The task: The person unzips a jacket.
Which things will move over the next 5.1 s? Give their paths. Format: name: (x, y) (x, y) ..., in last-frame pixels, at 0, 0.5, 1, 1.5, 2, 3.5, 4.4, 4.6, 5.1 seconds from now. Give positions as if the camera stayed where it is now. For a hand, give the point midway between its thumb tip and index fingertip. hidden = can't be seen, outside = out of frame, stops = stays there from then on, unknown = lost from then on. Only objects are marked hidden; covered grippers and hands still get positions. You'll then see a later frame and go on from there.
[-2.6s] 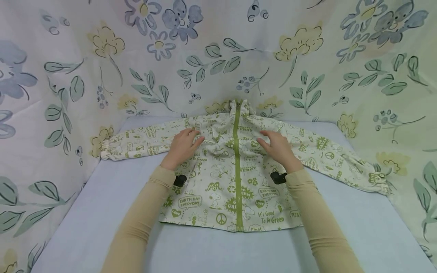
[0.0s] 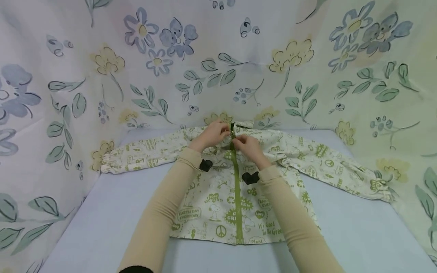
left hand: (229, 134) (228, 135) (227, 127) (221, 124) (216, 122) (207, 108) (204, 105) (204, 104) (201, 103)
right hand: (233, 140) (234, 138) (233, 136) (231, 138) (230, 142) (232, 144) (232, 148) stops

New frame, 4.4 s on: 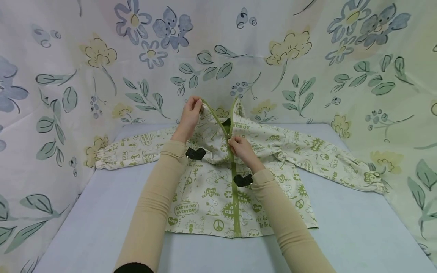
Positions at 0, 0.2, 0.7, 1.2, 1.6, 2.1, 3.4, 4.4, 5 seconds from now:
left hand: (200, 100) (200, 99) (197, 98) (196, 98) (225, 115) (226, 137) (221, 121) (211, 115) (209, 113)
right hand: (228, 143) (229, 144) (229, 147) (232, 145) (232, 143) (232, 143) (233, 147) (233, 158) (234, 161)

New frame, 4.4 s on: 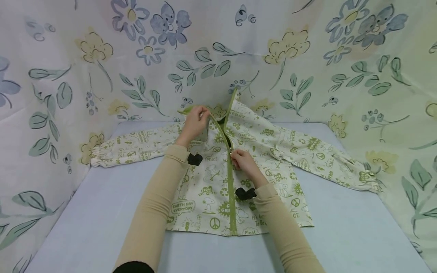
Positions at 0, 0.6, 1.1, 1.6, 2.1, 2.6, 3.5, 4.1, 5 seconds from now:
left hand: (209, 113) (207, 111) (204, 112) (203, 111) (200, 110) (199, 109) (196, 106) (193, 118) (224, 161)
right hand: (231, 156) (232, 160) (232, 164) (232, 169) (233, 175) (233, 182) (234, 196) stops

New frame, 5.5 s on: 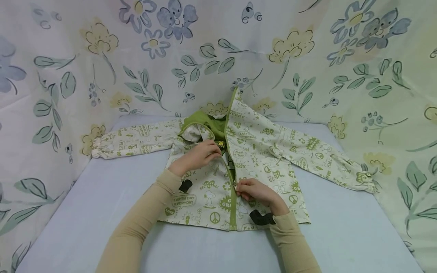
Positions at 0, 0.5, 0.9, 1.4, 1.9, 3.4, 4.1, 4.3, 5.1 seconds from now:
left hand: (220, 158) (222, 154) (223, 146) (220, 141) (218, 138) (207, 128) stops
right hand: (237, 192) (235, 192) (235, 189) (235, 189) (235, 196) (237, 196) (238, 199) (238, 200) (237, 207)

